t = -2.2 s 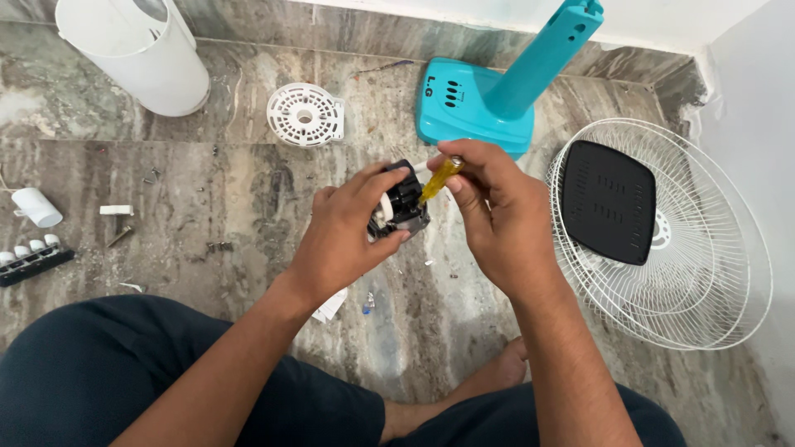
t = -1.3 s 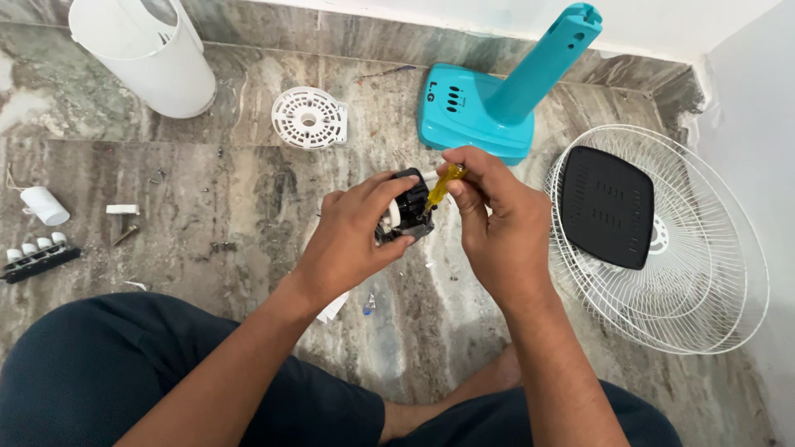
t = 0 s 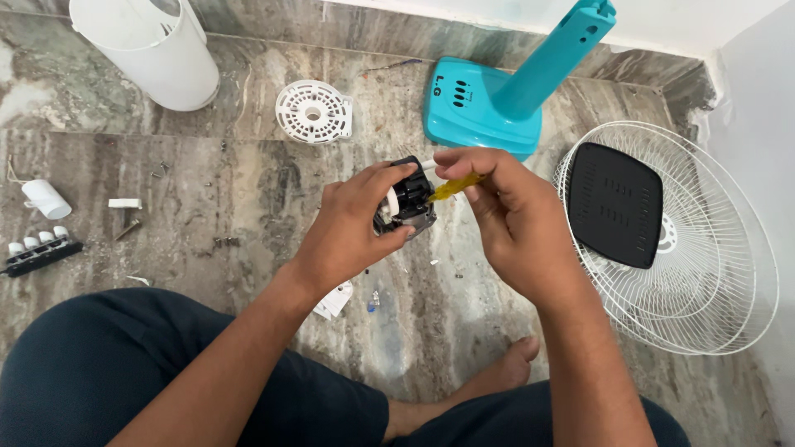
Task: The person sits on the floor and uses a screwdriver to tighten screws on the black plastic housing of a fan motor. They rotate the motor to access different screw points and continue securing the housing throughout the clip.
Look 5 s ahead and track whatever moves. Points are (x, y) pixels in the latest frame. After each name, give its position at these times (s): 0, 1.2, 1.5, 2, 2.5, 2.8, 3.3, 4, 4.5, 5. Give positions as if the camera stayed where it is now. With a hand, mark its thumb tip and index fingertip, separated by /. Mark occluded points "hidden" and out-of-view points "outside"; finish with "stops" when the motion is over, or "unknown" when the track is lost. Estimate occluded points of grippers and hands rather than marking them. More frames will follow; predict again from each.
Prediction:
black fan motor with white gear and shaft: (405, 201) (411, 206) (411, 206) (412, 205) (418, 210) (416, 204) (410, 197) (412, 200) stops
left hand: (410, 235)/(412, 167) (415, 243)/(422, 177) (415, 245)/(424, 180) (416, 241)/(423, 175) (421, 246)/(432, 184) (420, 241)/(425, 175) (414, 237)/(415, 171) (417, 238)/(421, 172) stops
right hand: (466, 186)/(448, 173) (435, 184)/(450, 151) (457, 178)/(454, 144) (456, 177)/(463, 161) (438, 179)/(469, 167) (464, 182)/(471, 138) (466, 186)/(473, 162) (458, 178)/(467, 151) (458, 174)/(475, 153) (444, 181)/(475, 164)

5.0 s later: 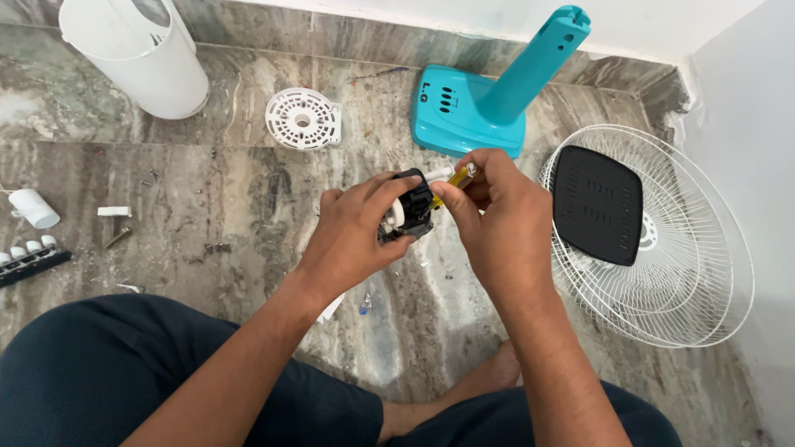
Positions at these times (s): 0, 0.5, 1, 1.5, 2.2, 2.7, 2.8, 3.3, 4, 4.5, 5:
yellow-handled screwdriver: (450, 187) (463, 198) (482, 247) (456, 263) hidden hidden hidden (473, 209) (460, 210) (456, 211) (454, 213)
small dark screw: (448, 277) (448, 277) (448, 277) hidden hidden hidden hidden (440, 206) (428, 211) (425, 211) (421, 213)
left hand: (410, 244)/(416, 180) (409, 247)/(417, 185) (404, 238)/(407, 176) (403, 243)/(412, 182) (397, 254)/(425, 199) (387, 235)/(417, 179) (399, 239)/(414, 180) (389, 219)/(410, 193) (383, 210)/(405, 191) (409, 230)/(404, 185) (403, 232)/(407, 182)
right hand: (434, 186)/(464, 169) (453, 183)/(472, 180) (465, 263)/(469, 255) (457, 278)/(455, 274) (481, 189)/(478, 196) (441, 200)/(439, 207) (438, 203)/(435, 210) (445, 210)/(446, 212) (435, 212)/(435, 215) (430, 210)/(428, 215) (427, 215)/(424, 219)

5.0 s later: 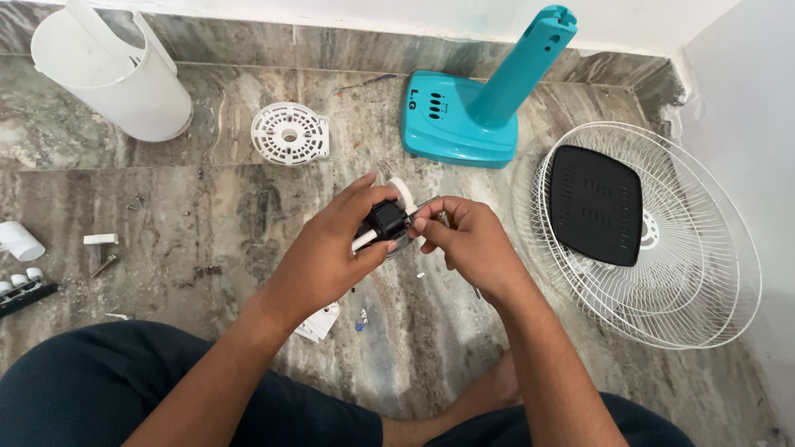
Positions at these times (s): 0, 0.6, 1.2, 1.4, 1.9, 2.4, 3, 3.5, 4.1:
black fan motor with white gear and shaft: (389, 220) (389, 221) (390, 221) (387, 221) (376, 217) (379, 228) (388, 264) (386, 234) (386, 234)
yellow-handled screwdriver: (445, 221) (439, 228) (444, 228) (477, 254) (465, 204) (447, 211) (439, 263) (440, 239) (439, 243)
left hand: (392, 245)/(393, 193) (394, 253)/(389, 179) (396, 254)/(383, 180) (388, 253)/(375, 179) (374, 240)/(363, 198) (377, 238)/(372, 194) (382, 258)/(384, 220) (385, 259)/(397, 194) (384, 262)/(388, 200)
right hand: (418, 225)/(415, 228) (413, 233)/(411, 237) (414, 241)/(415, 236) (440, 222)/(435, 216) (452, 193)/(478, 178) (440, 206)/(466, 192) (409, 281)/(429, 251) (405, 259)/(434, 226) (400, 270)/(431, 231)

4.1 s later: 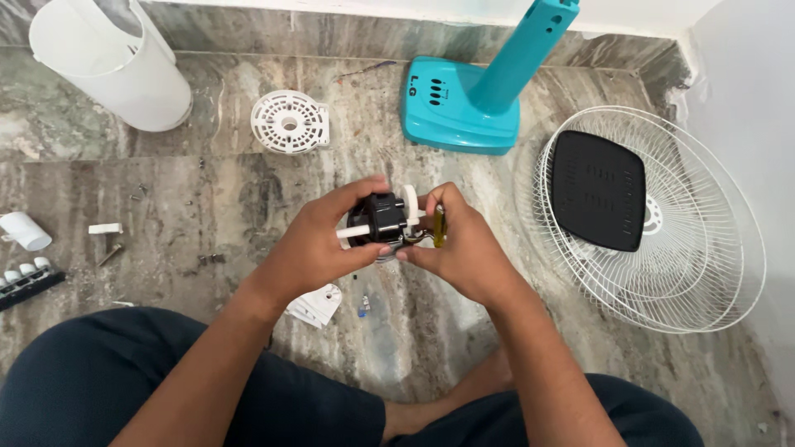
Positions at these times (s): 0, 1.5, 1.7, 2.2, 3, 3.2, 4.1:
yellow-handled screwdriver: (439, 230) (457, 223) (453, 227) (444, 224) (479, 199) (453, 207) (436, 212)
right hand: (400, 256)/(431, 217) (412, 243)/(447, 217) (410, 239)/(441, 227) (405, 236)/(431, 227) (470, 199)/(489, 174) (449, 206)/(477, 184) (424, 216)/(448, 194)

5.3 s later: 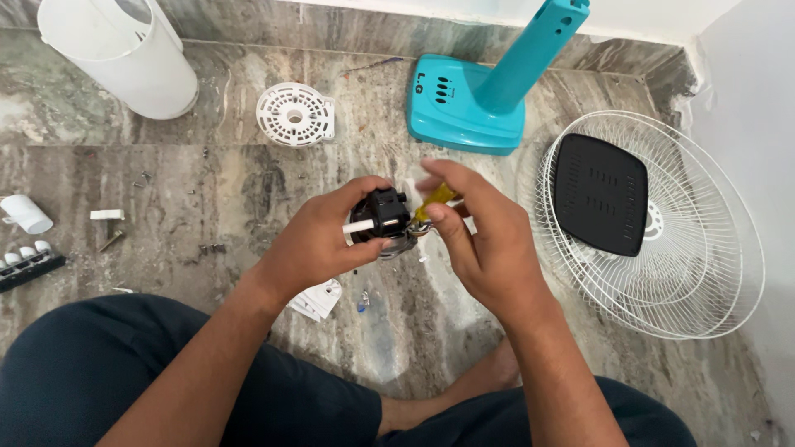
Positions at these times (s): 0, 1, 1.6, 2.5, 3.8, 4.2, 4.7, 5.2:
black fan motor with white gear and shaft: (386, 219) (387, 218) (385, 217) (395, 222) (406, 230) (383, 210) (372, 193) (387, 212)
yellow-handled screwdriver: (431, 205) (429, 215) (399, 160) (329, 77) (329, 77) (341, 105) (462, 122) (456, 199)
left hand: (387, 245)/(391, 186) (387, 246)/(391, 185) (387, 245)/(391, 185) (387, 254)/(398, 194) (394, 244)/(406, 209) (377, 241)/(386, 182) (368, 221)/(377, 166) (382, 238)/(390, 181)
right hand: (426, 205)/(427, 158) (417, 208)/(434, 184) (409, 212)/(425, 206) (463, 174)/(462, 170) (357, 111)/(349, 84) (359, 132)/(360, 116) (483, 132)/(503, 92) (467, 208)/(503, 159)

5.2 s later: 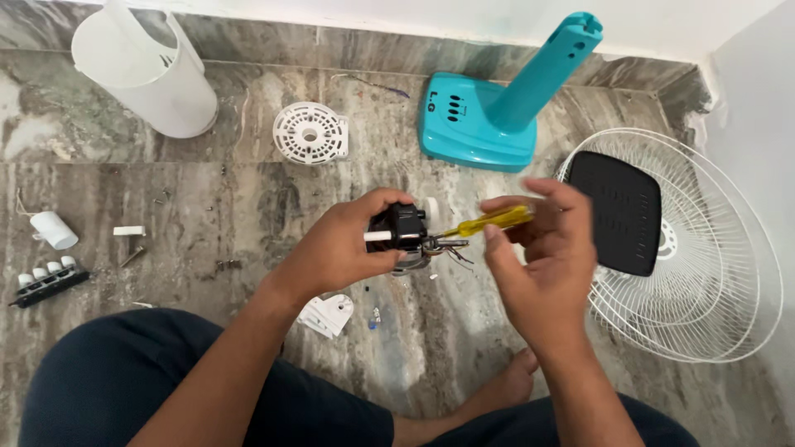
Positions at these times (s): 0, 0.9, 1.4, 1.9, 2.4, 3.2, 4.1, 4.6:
yellow-handled screwdriver: (479, 225) (449, 237) (449, 239) (446, 241) (444, 242) (442, 236) (441, 243) (445, 242)
right hand: (487, 232)/(525, 185) (457, 248)/(467, 209) (454, 247)/(465, 207) (452, 249)/(459, 207) (450, 246)/(458, 218) (462, 236)/(477, 218) (447, 242)/(461, 206) (458, 236)/(474, 208)

